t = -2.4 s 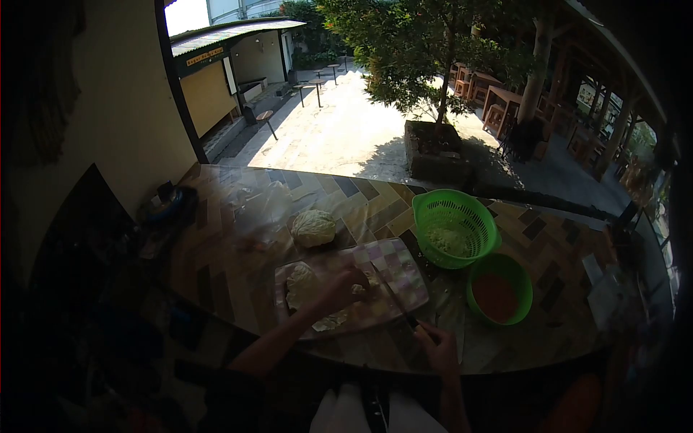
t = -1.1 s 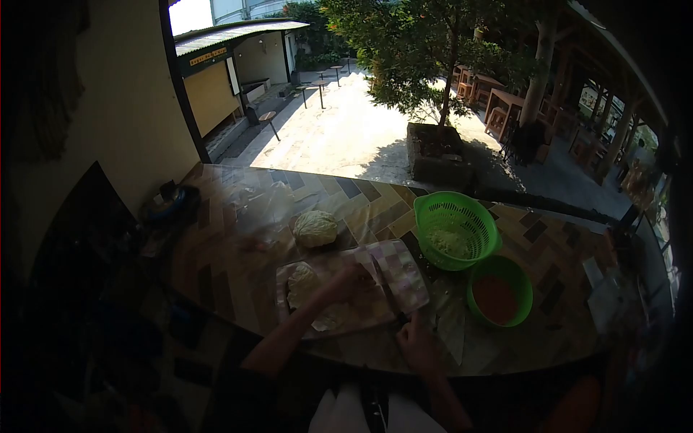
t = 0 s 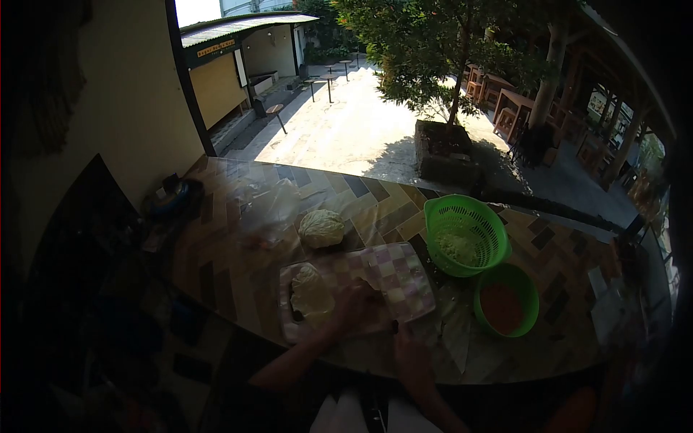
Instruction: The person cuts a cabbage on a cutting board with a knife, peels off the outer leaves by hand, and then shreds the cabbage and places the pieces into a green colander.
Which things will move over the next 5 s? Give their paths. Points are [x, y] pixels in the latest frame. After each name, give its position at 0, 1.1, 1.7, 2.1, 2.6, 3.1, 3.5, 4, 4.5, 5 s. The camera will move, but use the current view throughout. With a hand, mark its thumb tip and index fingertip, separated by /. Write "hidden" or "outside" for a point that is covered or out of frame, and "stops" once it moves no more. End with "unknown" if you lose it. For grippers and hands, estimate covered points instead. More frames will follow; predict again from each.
kitchen knife with black handle: [387, 302] [381, 298] [380, 294] [379, 298] [378, 298] [377, 299] [379, 299] [376, 297] stops
right hand: [396, 340]/[400, 327] [387, 331]/[393, 325] [383, 324]/[387, 319] [386, 331]/[390, 325] [386, 331]/[392, 330] [385, 329]/[392, 326] [388, 325]/[395, 321] [385, 326]/[392, 322] [382, 327]/[388, 321] [378, 325]/[386, 320]

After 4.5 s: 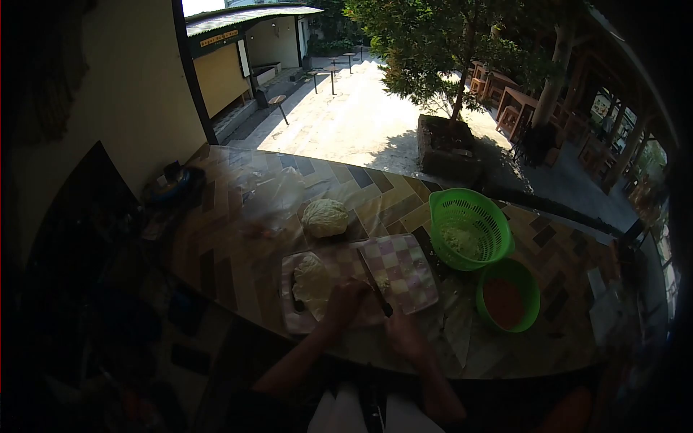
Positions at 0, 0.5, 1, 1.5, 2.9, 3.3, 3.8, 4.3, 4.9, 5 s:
kitchen knife with black handle: [376, 289] [374, 288] [372, 287] [370, 288] [366, 286] stops
left hand: [364, 293]/[369, 287] [364, 291]/[367, 288] [362, 293]/[366, 289] [360, 293]/[363, 289] [354, 295]/[357, 291] stops
right hand: [385, 319]/[391, 313] [381, 317]/[389, 312] [383, 316]/[388, 312] [377, 317]/[385, 313] [371, 314]/[379, 310] [367, 313]/[376, 308] [368, 312]/[375, 307] [367, 313]/[374, 306] [372, 315]/[377, 308] [370, 320]/[378, 312]

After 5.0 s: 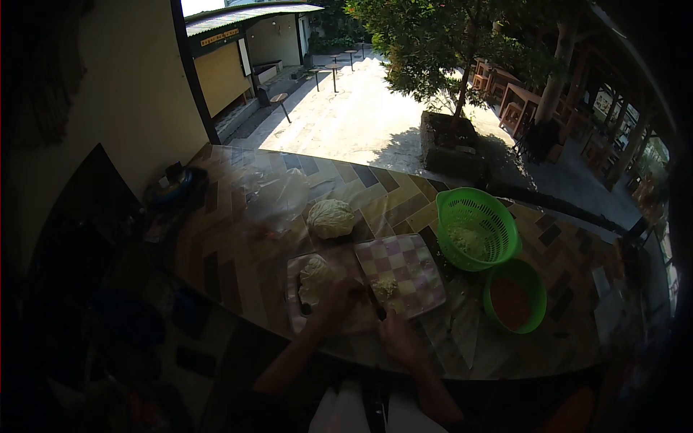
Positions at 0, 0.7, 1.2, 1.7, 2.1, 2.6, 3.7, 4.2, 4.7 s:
kitchen knife with black handle: [371, 292] [366, 288] [379, 290] [386, 286] [392, 281] [393, 275] [408, 274] [402, 283] [403, 285]
left hand: [358, 296]/[363, 292] [357, 292]/[361, 286] [371, 292]/[375, 285] [377, 294]/[379, 289] [383, 295]/[382, 290] [385, 290]/[385, 288] [381, 290]/[385, 281] [372, 294]/[378, 279] [371, 292]/[374, 281]
right hand: [377, 323]/[385, 314] [371, 323]/[379, 313] [391, 325]/[398, 321] [402, 318]/[409, 308] [409, 307]/[414, 300] [410, 302]/[416, 297] [416, 305]/[421, 301] [412, 311]/[415, 305] [415, 315]/[421, 303]

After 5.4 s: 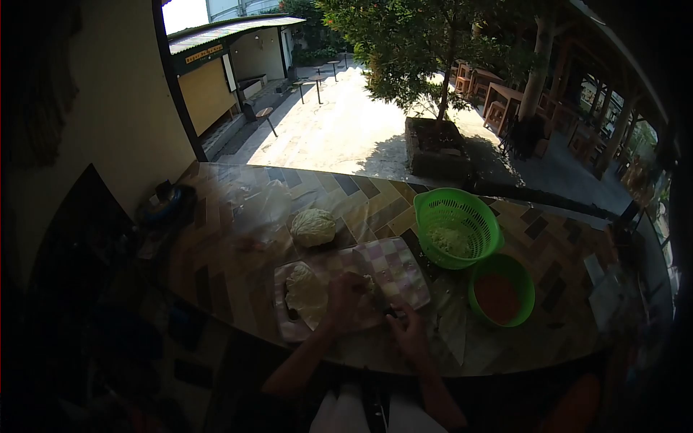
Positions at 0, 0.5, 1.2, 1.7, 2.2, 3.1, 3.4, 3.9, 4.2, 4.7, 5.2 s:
kitchen knife with black handle: [379, 297] [452, 226] [474, 230] [475, 223] [475, 222] [484, 229] [476, 235] [475, 244] [479, 249] [485, 244] [478, 239]
small bunch of cabbage pieces: [367, 286] [440, 215] [462, 221] hidden hidden hidden hidden hidden hidden hidden hidden
left hand: [364, 289]/[367, 280] [442, 221]/[444, 211] [457, 221]/[459, 218] [463, 214]/[473, 204] [448, 228]/[454, 222] [475, 230]/[477, 212] [458, 225]/[456, 225] [477, 249]/[481, 249] [464, 230]/[466, 228] [450, 222]/[451, 219] [450, 222]/[452, 216]
right hand: [388, 315]/[393, 305] [463, 258]/[465, 253] [480, 253]/[486, 243] [481, 251]/[485, 242] [481, 252]/[485, 245] [488, 259]/[491, 251] [484, 267]/[491, 255] [484, 271]/[490, 258] [487, 276]/[494, 265] [496, 279]/[504, 269] [487, 274]/[493, 264]

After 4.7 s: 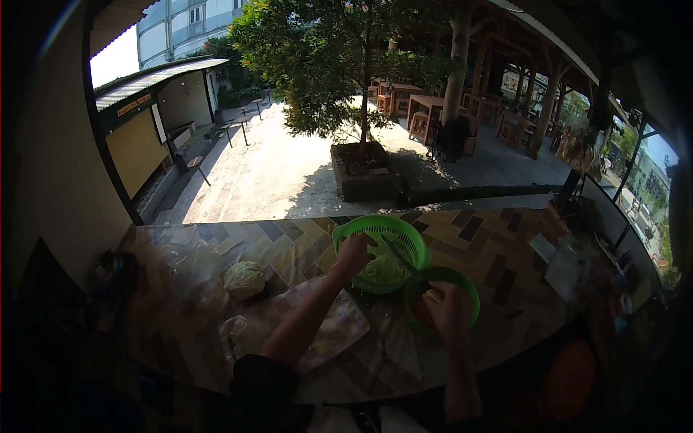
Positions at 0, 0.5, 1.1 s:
kitchen knife with black handle: [407, 265] [398, 263] [355, 321]
left hand: [373, 249]/[373, 246] [369, 251]/[371, 245] [293, 309]/[295, 307]
right hand: [427, 296]/[434, 284] [414, 294]/[419, 283] [385, 346]/[384, 331]

